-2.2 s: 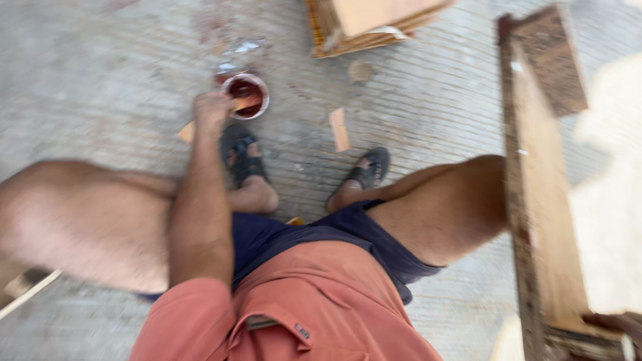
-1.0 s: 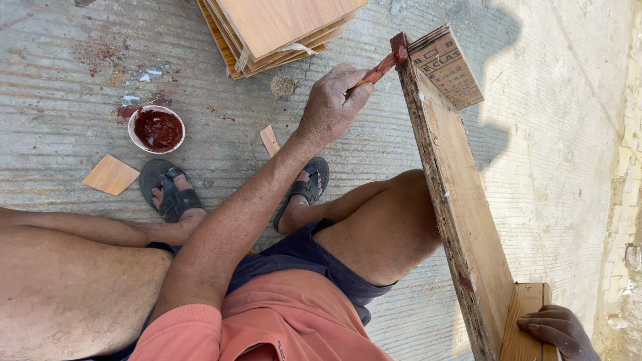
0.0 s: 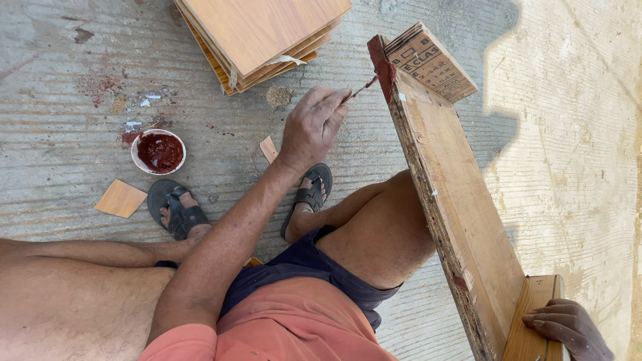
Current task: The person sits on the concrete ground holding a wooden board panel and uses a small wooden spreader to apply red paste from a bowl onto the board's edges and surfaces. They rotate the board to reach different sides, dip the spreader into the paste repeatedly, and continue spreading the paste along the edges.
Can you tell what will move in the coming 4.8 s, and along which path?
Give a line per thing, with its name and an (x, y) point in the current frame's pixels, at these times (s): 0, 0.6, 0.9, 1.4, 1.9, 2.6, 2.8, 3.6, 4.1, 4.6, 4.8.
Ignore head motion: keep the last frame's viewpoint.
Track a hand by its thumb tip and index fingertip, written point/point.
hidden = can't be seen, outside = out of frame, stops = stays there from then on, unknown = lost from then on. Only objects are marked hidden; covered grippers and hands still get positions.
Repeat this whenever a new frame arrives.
small flat wooden spreader: (358, 91) (368, 117) (363, 87) (367, 112) (362, 102) (386, 154) (373, 174) (381, 130) (384, 144) (395, 181) (399, 169)
left hand: (346, 110)/(347, 90) (362, 128)/(367, 113) (357, 105)/(361, 91) (361, 126)/(366, 105) (358, 120)/(359, 100) (368, 169)/(384, 149) (359, 185)/(370, 165) (373, 149)/(377, 129) (375, 157)/(383, 140) (378, 191)/(390, 174) (382, 182)/(397, 164)
right hand: (538, 343)/(534, 321) (541, 336)/(538, 318) (541, 339)/(536, 321) (535, 340)/(534, 320) (530, 339)/(536, 318) (531, 352)/(539, 324) (533, 350)/(538, 321) (536, 349)/(542, 319) (534, 345)/(540, 317) outside/(536, 321) outside/(537, 320)

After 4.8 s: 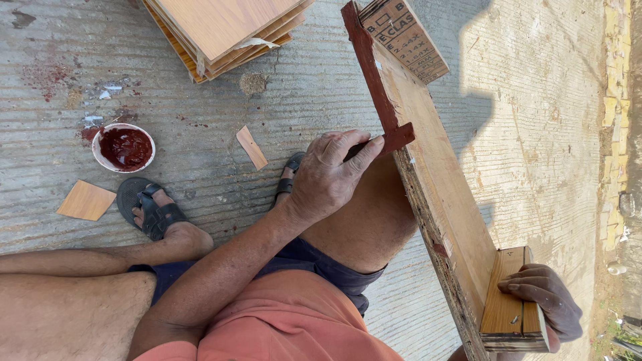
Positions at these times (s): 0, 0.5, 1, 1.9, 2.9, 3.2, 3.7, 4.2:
small flat wooden spreader: (381, 144) (364, 108) (336, 78) (322, 23) (330, 22) (341, 56) (343, 61) (342, 75)
left hand: (364, 159)/(379, 139) (353, 131)/(359, 109) (331, 92)/(335, 81) (320, 43)/(321, 24) (322, 48)/(325, 17) (325, 82)/(336, 50) (329, 81)/(336, 56) (334, 86)/(340, 66)
right hand: (552, 339)/(517, 284) (551, 337)/(515, 279) (514, 303)/(520, 276) (519, 287)/(515, 278) (522, 281)/(523, 274) (523, 278)/(525, 270) (520, 280)/(521, 272) (516, 282)/(513, 271)

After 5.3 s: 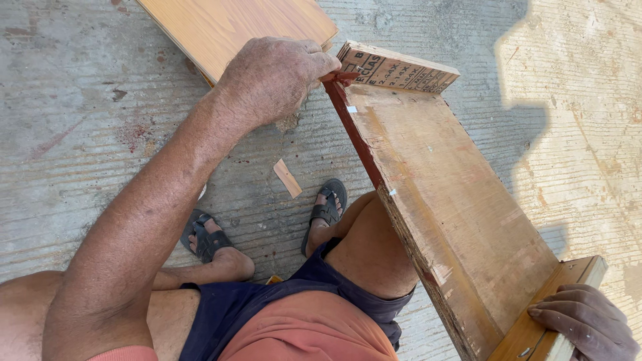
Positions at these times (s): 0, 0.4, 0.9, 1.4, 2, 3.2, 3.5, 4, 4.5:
small flat wooden spreader: (331, 76) (329, 74) (353, 117) (342, 98) (308, 83) (326, 139) (322, 114) (353, 136) (320, 126)
left hand: (315, 78)/(333, 63) (308, 76)/(316, 73) (326, 107)/(340, 106) (321, 104)/(334, 100) (303, 105)/(303, 87) (324, 150)/(324, 128) (321, 131)/(321, 109) (337, 159)/(342, 133) (303, 151)/(308, 128)
right hand: (539, 330)/(539, 308) (535, 334)/(537, 310) (542, 352)/(531, 315) (537, 355)/(527, 315) (546, 332)/(541, 307) (551, 317)/(543, 305) (562, 347)/(544, 315) outside/(533, 319) outside/(522, 318)

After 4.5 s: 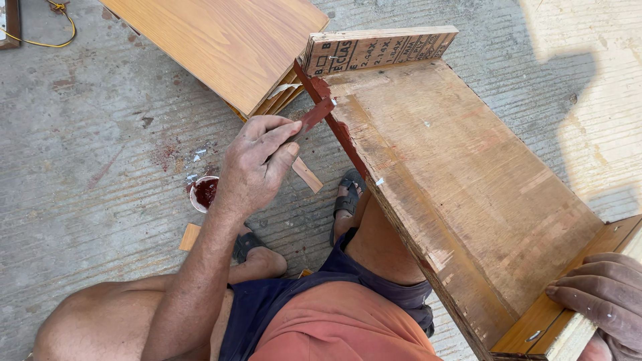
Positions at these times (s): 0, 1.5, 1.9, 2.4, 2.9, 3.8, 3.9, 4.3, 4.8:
small flat wooden spreader: (307, 122) (375, 215) (317, 142) (322, 144) (330, 146) (414, 57) (392, 82) (321, 131) (350, 167)
left hand: (295, 150)/(295, 127) (349, 228)/(357, 210) (301, 164)/(305, 147) (307, 164)/(310, 147) (318, 164)/(319, 147) (401, 79)/(390, 69) (374, 100)/(372, 85) (312, 154)/(312, 136) (331, 190)/(336, 181)
right hand: (558, 341)/(553, 291) outside/(545, 305) outside/(543, 299) outside/(541, 303) outside/(535, 306) (552, 341)/(543, 303) (550, 341)/(546, 300) outside/(546, 304) outside/(541, 305)

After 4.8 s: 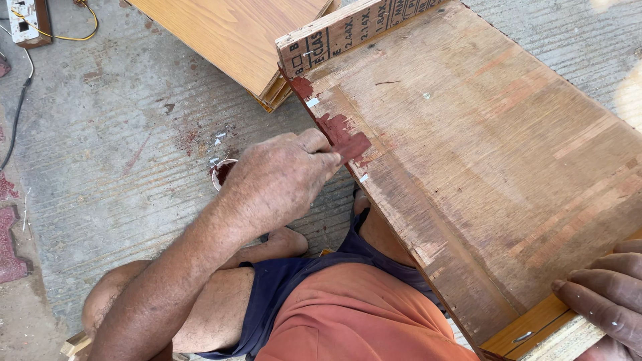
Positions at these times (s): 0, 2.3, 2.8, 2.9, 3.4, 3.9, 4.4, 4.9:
plywood panel with raised end boards: (480, 157) hidden hidden hidden (488, 134) stops
small flat wooden spreader: (343, 151) hidden (225, 179) (224, 180) (219, 183) (227, 113) (261, 87) (276, 84)
left hand: (323, 176)/(330, 166) (218, 175)/(217, 174) (227, 180)/(225, 174) (228, 180)/(227, 174) (215, 185)/(212, 182) (221, 125)/(218, 114) (254, 100)/(254, 93) (264, 103)/(268, 91)

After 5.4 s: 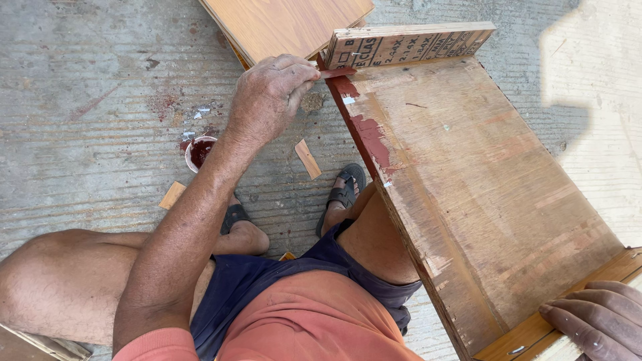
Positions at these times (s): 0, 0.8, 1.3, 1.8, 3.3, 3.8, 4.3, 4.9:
plywood panel with raised end boards: (476, 188) (482, 174) (486, 170) (487, 167) (491, 165) (489, 163) (487, 163) (497, 154)
small flat wooden spreader: (326, 74) (314, 83) (331, 84) (315, 76) (332, 63) (325, 58) (332, 13) (298, 37)
left hand: (312, 85)/(315, 75) (302, 105)/(303, 88) (332, 105)/(321, 81) (319, 93)/(311, 78) (320, 97)/(317, 76) (320, 81)/(316, 58) (326, 39)/(322, 17) (294, 58)/(286, 26)
right hand: (547, 337)/(548, 310) (574, 311)/(570, 293) (587, 306)/(582, 291) (589, 300)/(586, 285) (589, 293)/(587, 278) (590, 292)/(588, 279) (587, 291)/(586, 278) (602, 293)/(599, 279)

